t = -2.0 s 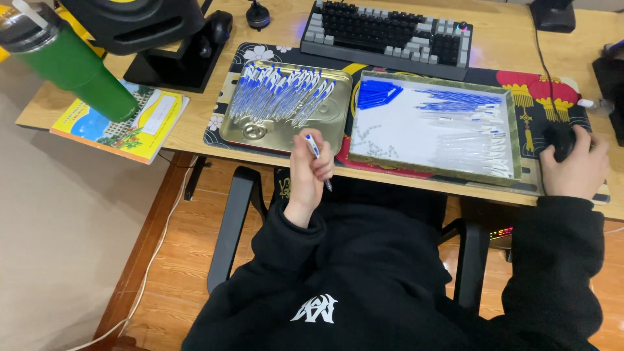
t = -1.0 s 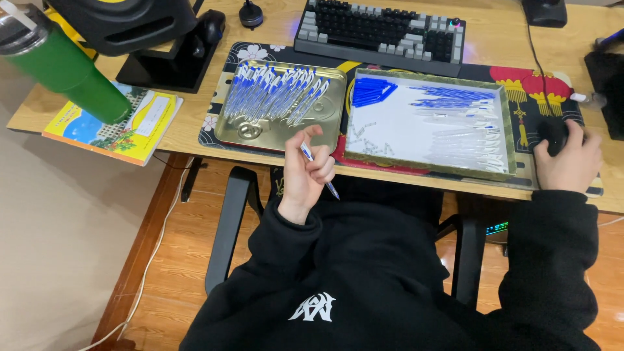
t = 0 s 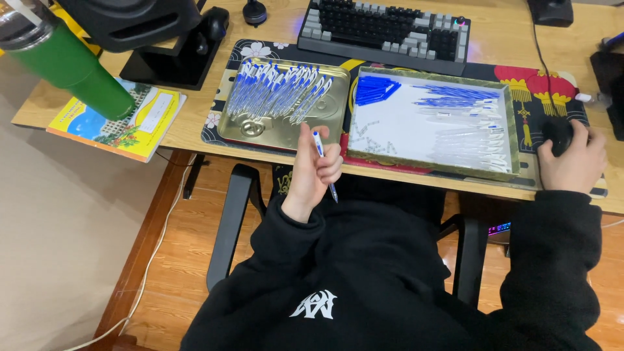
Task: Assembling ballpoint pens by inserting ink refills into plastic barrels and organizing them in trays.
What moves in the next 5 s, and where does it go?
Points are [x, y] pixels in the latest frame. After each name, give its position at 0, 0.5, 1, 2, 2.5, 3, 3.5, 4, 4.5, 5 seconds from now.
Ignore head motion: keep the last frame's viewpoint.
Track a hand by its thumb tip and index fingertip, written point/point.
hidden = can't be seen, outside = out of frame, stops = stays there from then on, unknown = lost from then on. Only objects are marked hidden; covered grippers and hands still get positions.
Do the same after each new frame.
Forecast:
blue and white ballpoint pen: [325, 166] [325, 168] [324, 82] [319, 100] stops
clear pen barrel with white clip: hidden hidden hidden hidden hidden [390, 152] [359, 143] [353, 145] [364, 159] [363, 154]
black computer mouse: [557, 136] [556, 135] [557, 135] [561, 147] stops
left hand: [302, 128]/[328, 141] [306, 126]/[329, 136] [333, 82]/[328, 59] [351, 135]/[354, 124] [346, 133]/[351, 124] [388, 156]/[392, 132] [359, 152]/[360, 140] [357, 151]/[361, 141] [375, 162]/[371, 153] [370, 160]/[366, 149]
right hand: [549, 140]/[574, 123] [550, 142]/[574, 122] [548, 141]/[573, 123] [477, 130]/[478, 119] [472, 128]/[474, 133] [398, 151]/[392, 148] [376, 133]/[368, 126] [383, 122]/[378, 107] [381, 145]/[386, 137] [379, 146]/[385, 140]

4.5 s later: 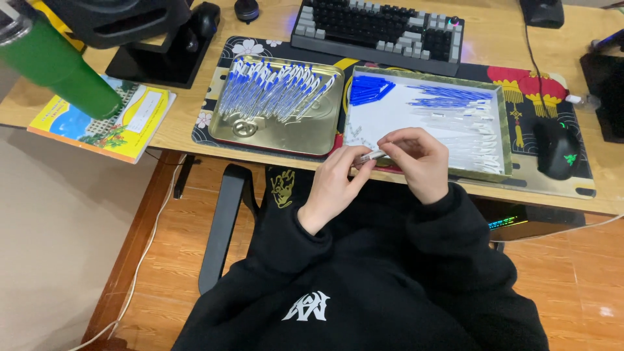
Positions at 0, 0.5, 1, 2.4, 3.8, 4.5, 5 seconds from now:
clear pen barrel with white clip: [363, 159] [362, 154] [361, 155] [358, 153] [366, 169] [343, 160] [329, 149]
blue ink refill: hidden hidden hidden hidden [426, 142] [353, 155] hidden
left hand: [374, 162]/[370, 153] [369, 160]/[365, 149] [370, 160]/[365, 150] [367, 158]/[363, 146] [379, 169]/[386, 161] [360, 156]/[362, 150] [342, 143]/[347, 135]
right hand: [381, 145]/[385, 137] [379, 146]/[385, 140] [380, 144]/[384, 136] [454, 101]/[456, 100] [421, 144]/[413, 140] [388, 138]/[381, 120] [383, 99]/[385, 89]

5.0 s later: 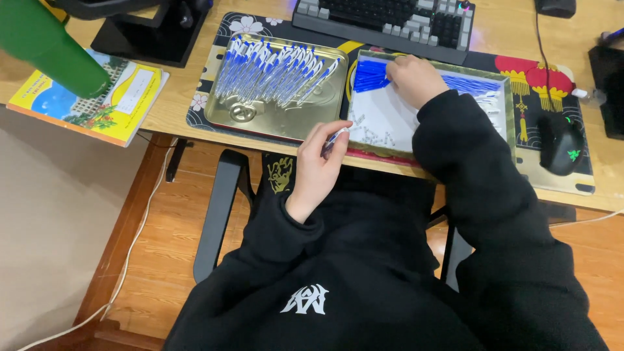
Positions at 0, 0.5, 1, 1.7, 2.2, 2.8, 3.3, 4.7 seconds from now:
clear pen barrel with white clip: [331, 140] [336, 142] [349, 153] [354, 159] [351, 159] [363, 149] [368, 153] [386, 170]
blue pen plunger: hidden [401, 95] [388, 131] [386, 142] [377, 148] [383, 148] [387, 148] [411, 171]
left hand: [345, 135]/[351, 126] [352, 137]/[356, 126] [366, 148]/[370, 141] [372, 152]/[372, 148] [372, 153]/[371, 147] [367, 151]/[373, 133] [374, 161]/[378, 141] [393, 175]/[389, 166]
right hand: [386, 87]/[389, 77] [407, 105]/[406, 98] [383, 136]/[385, 122] [387, 141]/[388, 128] [380, 147]/[377, 142] [377, 160]/[376, 130] [410, 151]/[416, 119] [442, 165]/[445, 110]

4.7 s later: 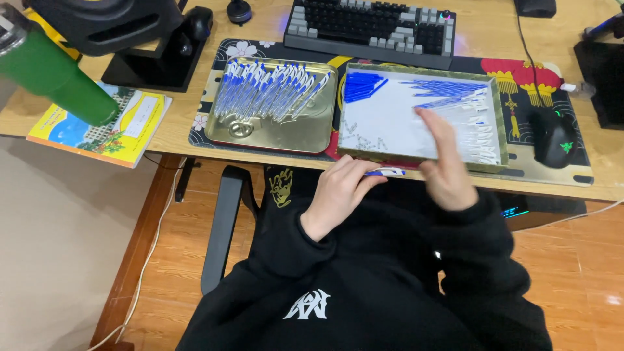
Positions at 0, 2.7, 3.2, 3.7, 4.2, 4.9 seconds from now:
clear pen barrel with white clip: [375, 173] [323, 108] [320, 105] [317, 102] stops
black computer mouse: [553, 137] [553, 137] [553, 122] [547, 135] stops
left hand: [382, 177]/[378, 169] [335, 93]/[332, 76] [325, 99]/[319, 89] [336, 109]/[330, 93] [342, 127]/[349, 117] [322, 131]/[324, 127]
right hand: [427, 164]/[426, 112] [615, 108]/[597, 99] [537, 117]/[550, 111] [453, 140]/[453, 129] [450, 132]/[453, 126] [386, 129]/[382, 120]

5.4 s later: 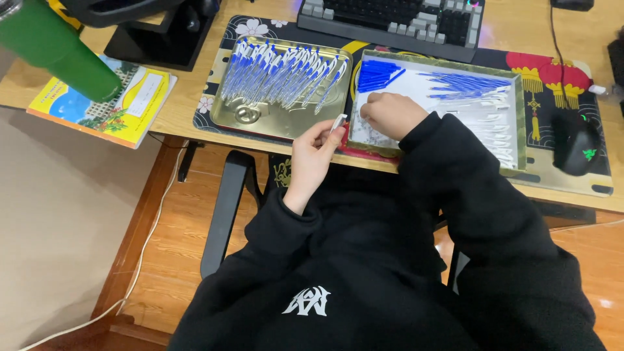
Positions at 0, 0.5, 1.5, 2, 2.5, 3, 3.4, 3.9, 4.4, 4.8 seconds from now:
clear pen barrel with white clip: [331, 131] [342, 141] [352, 149] [353, 154] [357, 150] [360, 151] [351, 150] [349, 147] [356, 151] [357, 152]
blue ink refill: hidden hidden hidden hidden hidden hidden [474, 53] [449, 90] [444, 101] [418, 113]
left hand: [341, 127]/[342, 123] [356, 140]/[354, 135] [367, 150]/[356, 148] [370, 156]/[368, 152] [369, 152]/[366, 150] [371, 153]/[369, 151] [368, 151]/[361, 157] [360, 147]/[362, 141] [366, 153]/[364, 143] [367, 154]/[366, 144]
right hand: [370, 121]/[366, 119] [378, 117]/[375, 106] [381, 148]/[373, 141] [377, 151]/[369, 145] [459, 91]/[459, 85] [464, 97]/[468, 87] [473, 67]/[479, 60] [445, 109]/[435, 94] [448, 95]/[448, 83] [436, 102]/[429, 95]

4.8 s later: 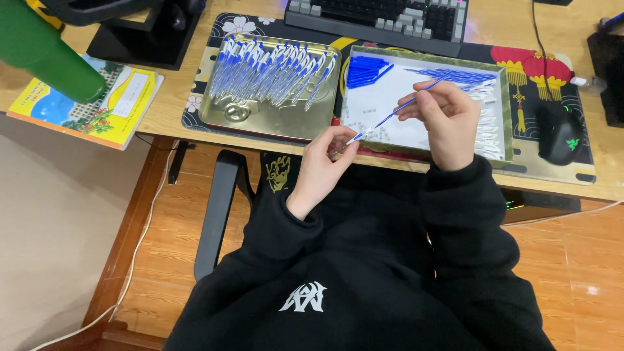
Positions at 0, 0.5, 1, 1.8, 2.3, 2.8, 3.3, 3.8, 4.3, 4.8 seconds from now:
blue ink refill: [406, 104] [350, 131] [337, 138] hidden hidden hidden hidden hidden hidden hidden
blue pen plunger: hidden hidden hidden [351, 140] [370, 138] [393, 136] [386, 141] [385, 139] [385, 142] [375, 140]
left hand: [356, 146]/[355, 136] [348, 139]/[346, 130] [347, 138]/[346, 127] [356, 142]/[352, 137] [361, 147]/[358, 136] [368, 150]/[368, 140] [364, 148]/[363, 141] [368, 152]/[364, 147] [370, 153]/[364, 149] [365, 151]/[361, 145]
right hand: [422, 92]/[416, 85] [373, 89]/[369, 83] [374, 84]/[378, 82] [368, 136]/[364, 129] [368, 140]/[365, 133] [385, 139]/[387, 128] [377, 145]/[378, 137] [376, 147]/[378, 132] [387, 140]/[381, 136] [399, 143]/[402, 115]

